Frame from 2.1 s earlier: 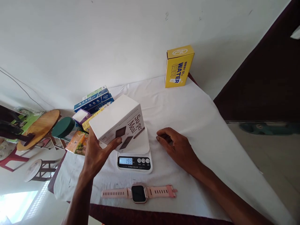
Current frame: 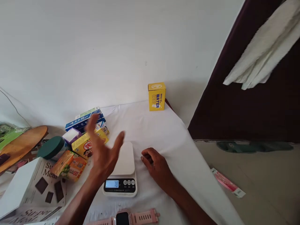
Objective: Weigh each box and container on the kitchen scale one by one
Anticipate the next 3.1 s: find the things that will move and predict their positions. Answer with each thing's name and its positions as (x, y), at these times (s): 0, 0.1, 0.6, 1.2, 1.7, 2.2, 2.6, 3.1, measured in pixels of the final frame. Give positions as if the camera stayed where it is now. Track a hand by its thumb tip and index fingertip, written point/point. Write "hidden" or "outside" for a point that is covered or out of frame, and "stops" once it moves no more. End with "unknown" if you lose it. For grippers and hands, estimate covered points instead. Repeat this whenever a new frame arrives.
yellow WATER box: (157, 97) (157, 97) (159, 94) (133, 108) (112, 145) (111, 146) (111, 146) (92, 161)

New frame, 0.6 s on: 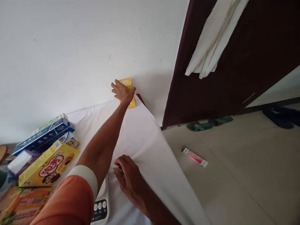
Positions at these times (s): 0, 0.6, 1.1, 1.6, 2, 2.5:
yellow WATER box: (127, 92) (93, 116) (62, 175) (57, 179) (57, 179) (17, 222)
left hand: (134, 89)/(118, 80) (90, 116)/(72, 104) (61, 190)/(39, 158) (4, 223)/outside (22, 220)/outside (36, 223)/outside
right hand: (116, 168)/(114, 169) (115, 169)/(113, 171) (112, 170)/(112, 172) (112, 170)/(112, 171) (112, 170)/(112, 171) (108, 175)/(111, 171)

